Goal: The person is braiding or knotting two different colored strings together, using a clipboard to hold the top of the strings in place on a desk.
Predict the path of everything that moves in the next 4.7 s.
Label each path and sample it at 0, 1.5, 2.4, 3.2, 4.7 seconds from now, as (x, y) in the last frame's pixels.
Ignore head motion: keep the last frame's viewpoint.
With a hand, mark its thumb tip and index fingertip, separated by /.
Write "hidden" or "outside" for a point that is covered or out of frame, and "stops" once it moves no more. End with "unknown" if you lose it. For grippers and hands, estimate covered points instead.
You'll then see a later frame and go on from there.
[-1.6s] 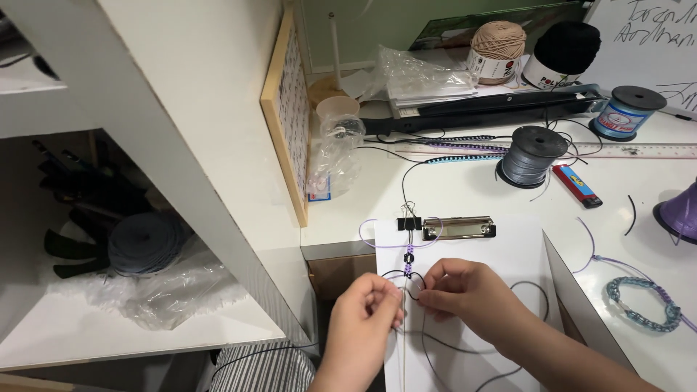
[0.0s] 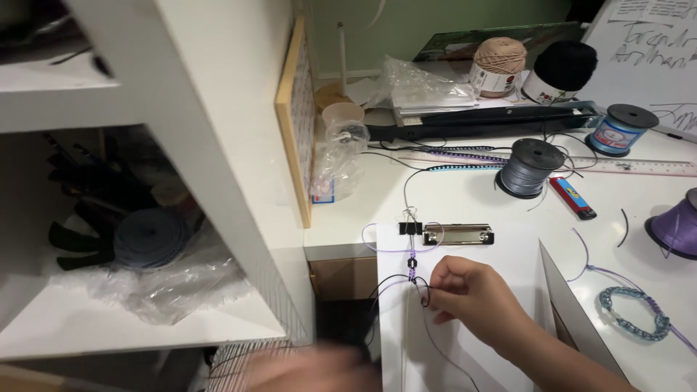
black cord: (420, 283) (416, 283) (392, 283) (399, 283) (398, 285)
purple cord: (413, 273) (409, 273) (388, 277) (401, 276) (399, 276)
left hand: (399, 369)/(387, 384) (404, 318)/(410, 335) (394, 307)/(395, 303) (397, 323)/(411, 304) (397, 291)/(410, 307)
right hand: (431, 297)/(436, 297) (589, 184)/(565, 170) (412, 287)/(406, 283) (410, 283)/(412, 286) (410, 290)/(407, 288)

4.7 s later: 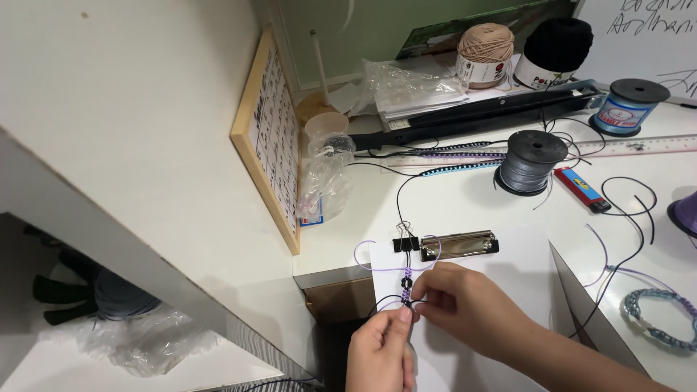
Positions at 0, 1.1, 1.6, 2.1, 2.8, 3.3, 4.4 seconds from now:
left hand: (406, 311)/(422, 326) (404, 317)/(414, 329) (405, 317)/(415, 334) (402, 319)/(410, 331) (411, 330)/(416, 344) (421, 343)/(418, 348) (419, 340)/(408, 361)
right hand: (421, 308)/(418, 306) (421, 304)/(423, 313) (419, 315)/(421, 323) (422, 311)/(423, 321) (427, 330)/(427, 332) (418, 327)/(417, 324) (423, 322)/(438, 317)

